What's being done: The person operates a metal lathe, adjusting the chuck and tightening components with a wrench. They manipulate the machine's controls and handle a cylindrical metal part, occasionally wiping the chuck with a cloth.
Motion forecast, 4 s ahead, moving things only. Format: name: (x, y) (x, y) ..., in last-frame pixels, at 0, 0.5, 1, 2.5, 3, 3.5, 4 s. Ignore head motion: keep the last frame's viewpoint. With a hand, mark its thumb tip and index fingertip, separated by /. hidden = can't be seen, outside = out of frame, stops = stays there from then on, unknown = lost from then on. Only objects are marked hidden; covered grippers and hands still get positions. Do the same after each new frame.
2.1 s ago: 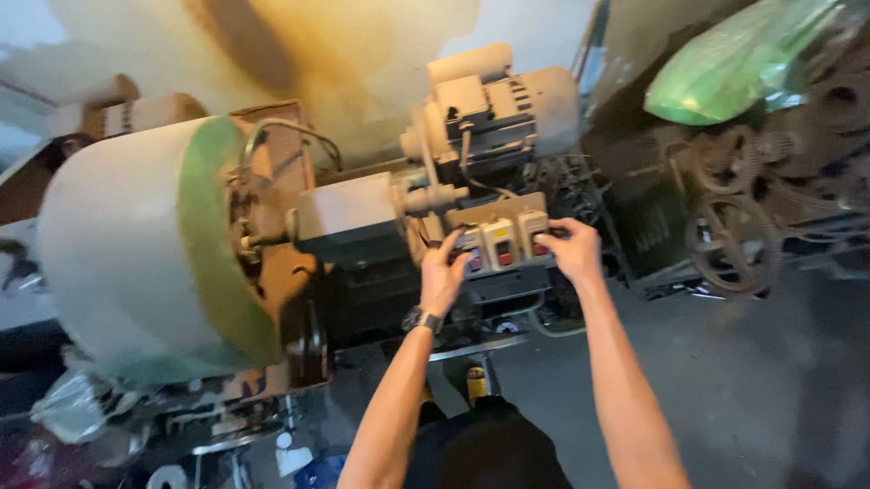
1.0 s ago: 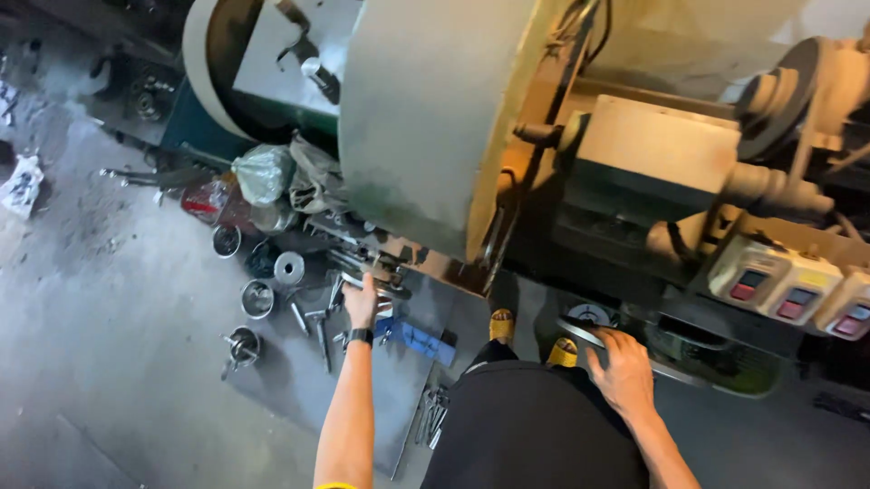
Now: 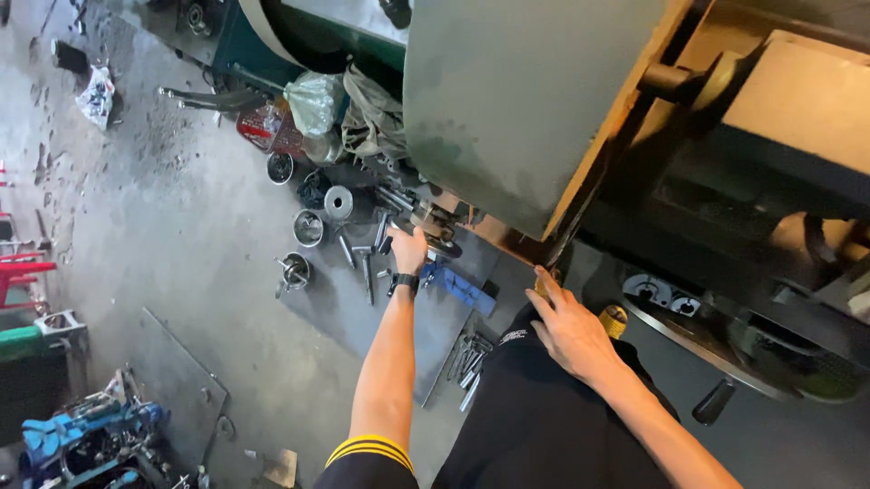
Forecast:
left hand: (417, 227)/(396, 227) (413, 228)/(398, 233) (412, 228)/(397, 235) (411, 226)/(397, 234) (411, 227)/(397, 234) (410, 227)/(400, 234) (406, 229)/(404, 249)
right hand: (533, 329)/(529, 291) (535, 328)/(533, 297) (535, 331)/(534, 301) (537, 331)/(536, 303) (537, 332)/(536, 304) (539, 333)/(539, 306) (648, 333)/(674, 313)

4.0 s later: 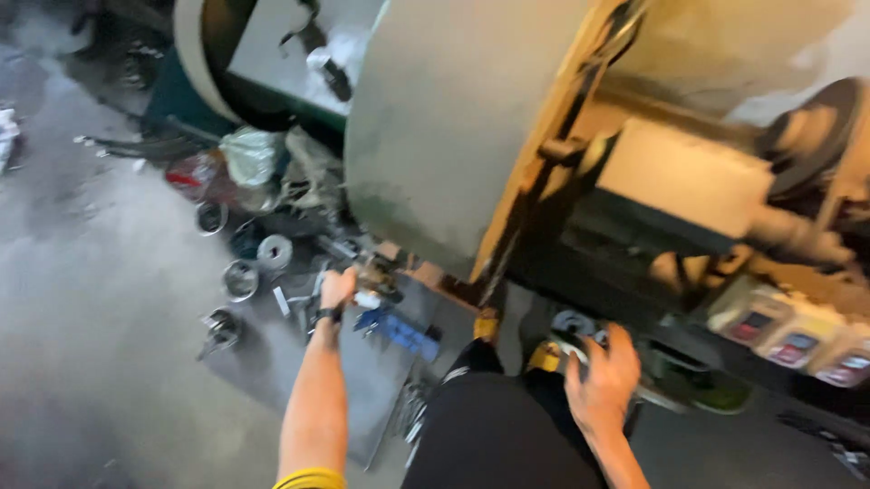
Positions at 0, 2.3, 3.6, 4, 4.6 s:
small chrome handwheel: (364, 288) (348, 333) (364, 281) (368, 287) (359, 298)
left hand: (353, 269)/(351, 288) (634, 162)/(599, 113) (361, 281)/(343, 284) (369, 271)/(350, 282) (533, 348)/(532, 328)

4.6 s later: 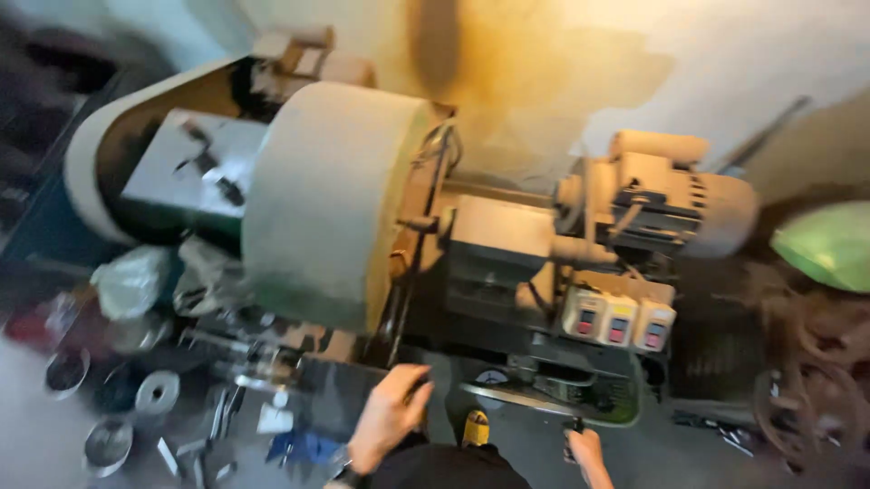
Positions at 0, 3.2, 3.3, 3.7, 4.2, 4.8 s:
left hand: (428, 388)/(425, 371) (502, 289)/(502, 243) (501, 288)/(502, 242) (507, 289)/(506, 243) (501, 288)/(498, 246) (514, 300)/(512, 253)

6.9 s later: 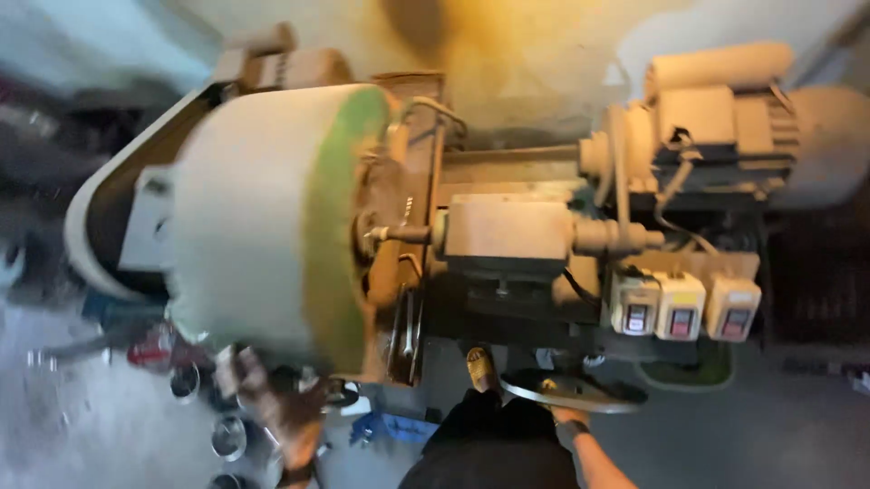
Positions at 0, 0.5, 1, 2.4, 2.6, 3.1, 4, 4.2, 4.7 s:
large spoked handwheel: (571, 394) (603, 400) (578, 405) (547, 371) stops
grey-green hinged chuck guard: (279, 224) (319, 115) (350, 31) stops
small splined metal cylinder: hidden hidden hidden (215, 232) (374, 362) (379, 352) (419, 287) (388, 241) (372, 215)
right hand: (540, 385)/(549, 382) (520, 409)/(537, 403) (643, 437)/(649, 436) (465, 373)/(464, 357) (411, 374)/(415, 339) (394, 365)/(395, 348) (416, 300)/(426, 278) (390, 255)/(400, 235) (371, 228)/(376, 208)

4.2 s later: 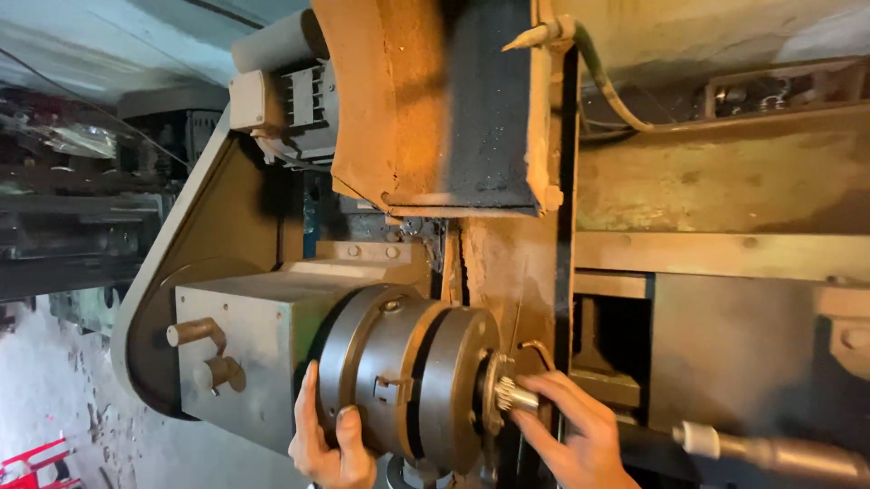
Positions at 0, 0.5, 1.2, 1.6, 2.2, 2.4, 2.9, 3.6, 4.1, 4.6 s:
small splined metal cylinder: (517, 397) (490, 378) (498, 348) (500, 365) (493, 385) stops
round steel lathe chuck: (411, 380) (397, 365) (408, 352) (424, 350) (406, 376) (403, 384) (395, 390) (435, 305) (462, 279) (456, 289)
long steel wrench: (539, 436) (539, 436) (539, 436) (539, 436) (539, 436) (539, 436) (553, 420) outside (463, 472) (480, 430)
left hand: (343, 402)/(312, 365) (339, 408)/(300, 377) (356, 379)/(312, 345) (360, 390)/(308, 353) (345, 392)/(301, 348) (347, 395)/(303, 352) (356, 400)/(301, 361) (523, 353)/(521, 321) (556, 299)/(554, 277) (562, 311)/(563, 290)
right hand: (522, 414)/(531, 381) (491, 396)/(493, 362) (533, 279)/(492, 272) (515, 253)/(463, 259) (567, 445)/(569, 416) outside/(572, 458) (582, 434)/(601, 424) outside/(483, 479) (479, 441)/(468, 422) (487, 424)/(483, 432)

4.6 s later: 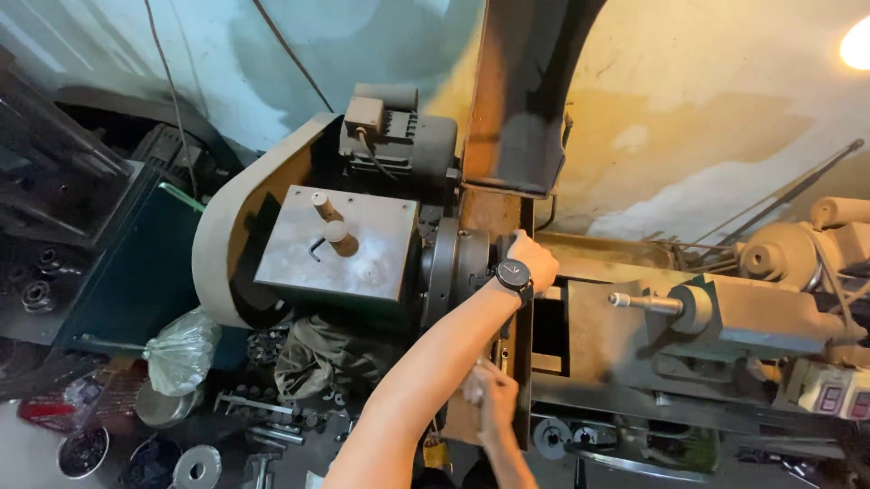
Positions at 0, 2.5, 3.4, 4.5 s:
grey-green hinged chuck guard: (523, 88) (530, 46) (415, 254) (415, 254)
round steel lathe chuck: (469, 269) (450, 272) stops
long steel wrench: (484, 356) (517, 350) stops
left hand: (544, 275)/(541, 269) (595, 14)/outside (494, 438)/(472, 405) outside
right hand: (479, 366)/(471, 379) (542, 426)/(539, 418) outside (572, 476)/(564, 466)

